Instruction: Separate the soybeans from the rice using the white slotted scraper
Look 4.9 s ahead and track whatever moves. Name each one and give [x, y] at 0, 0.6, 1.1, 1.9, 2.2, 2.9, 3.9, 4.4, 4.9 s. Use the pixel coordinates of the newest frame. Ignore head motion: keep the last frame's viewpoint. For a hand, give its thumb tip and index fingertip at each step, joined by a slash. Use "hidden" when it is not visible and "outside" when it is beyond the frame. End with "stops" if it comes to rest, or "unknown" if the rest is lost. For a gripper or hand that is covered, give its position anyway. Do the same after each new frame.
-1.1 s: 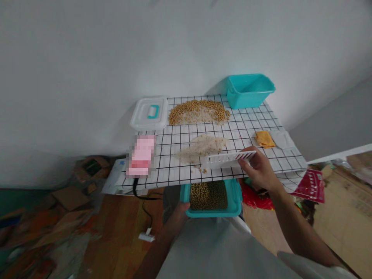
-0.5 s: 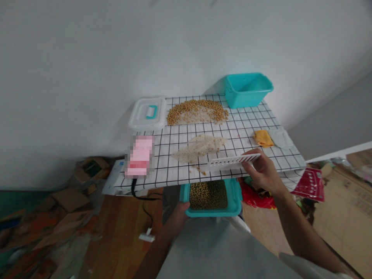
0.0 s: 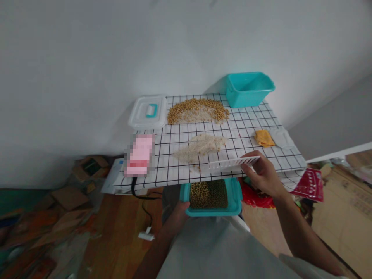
white slotted scraper: [232, 165] [227, 155] [223, 154] [227, 166] [220, 156] [217, 166] [221, 173] [212, 167] [217, 160]
right hand: [244, 165]/[243, 161] [238, 155]/[240, 152] [234, 155]/[235, 151] [238, 165]/[239, 161] [231, 158]/[233, 154] [228, 165]/[228, 161] [234, 171]/[233, 166] [224, 167]/[224, 162] [229, 162]/[230, 158]

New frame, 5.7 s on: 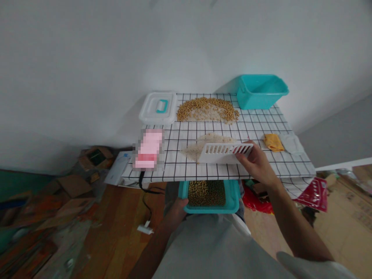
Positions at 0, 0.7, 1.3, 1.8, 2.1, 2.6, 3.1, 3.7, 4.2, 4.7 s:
white slotted scraper: [225, 153] [225, 168] [238, 147] [237, 150] [236, 157] [235, 167] [235, 143] [235, 148] [237, 155] [241, 160]
teal container with soybeans: [209, 197] [210, 197] [213, 197] [215, 197] stops
left hand: [189, 198]/[191, 204] [192, 199]/[193, 203] [194, 199]/[194, 206] [195, 198]/[197, 204] [196, 197]/[199, 201] [197, 197]/[199, 202] [196, 198]/[198, 204] [195, 198]/[198, 200] [197, 198]/[201, 199] [200, 198]/[199, 204]
right hand: [237, 154]/[238, 150] [238, 168]/[237, 165] [251, 151]/[252, 147] [249, 152]/[250, 148] [248, 158]/[249, 155] [249, 168]/[248, 165] [246, 146]/[248, 143] [247, 152]/[247, 148] [249, 158]/[250, 155] [253, 163]/[254, 160]

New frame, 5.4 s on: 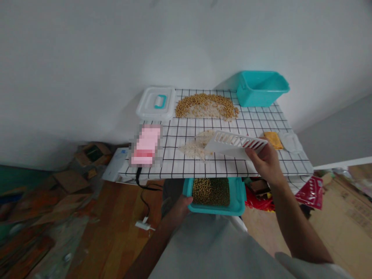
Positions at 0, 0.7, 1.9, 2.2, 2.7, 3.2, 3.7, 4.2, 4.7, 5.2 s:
white slotted scraper: [235, 144] [228, 149] [231, 162] [243, 155] [240, 149] [245, 157] [244, 164] [233, 157] [210, 137] [224, 125]
left hand: [194, 196]/[194, 202] [191, 196]/[192, 199] [193, 195]/[193, 202] [195, 196]/[193, 202] [196, 197]/[195, 202] [197, 196]/[196, 202] [198, 196]/[199, 200] [196, 197]/[203, 191] [192, 198]/[198, 189] [192, 197]/[199, 193]
right hand: [247, 148]/[249, 145] [241, 151]/[242, 149] [244, 164]/[244, 161] [255, 159]/[257, 155] [251, 153]/[253, 149] [255, 160]/[255, 156] [255, 166]/[256, 163] [245, 159]/[245, 154] [223, 135]/[224, 130] [235, 123]/[236, 116]

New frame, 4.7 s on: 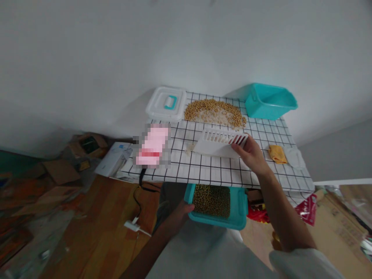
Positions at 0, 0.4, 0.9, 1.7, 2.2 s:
white slotted scraper: [220, 144] [234, 134] [235, 141] [239, 148] [239, 150]
left hand: [195, 204]/[201, 196] [196, 203]/[203, 200] [196, 204]/[202, 201] [200, 205]/[205, 206] [199, 205]/[202, 210]
right hand: [234, 144]/[234, 139] [247, 134]/[248, 127] [249, 140]/[250, 136] [254, 149]/[254, 145] [255, 152]/[254, 148]

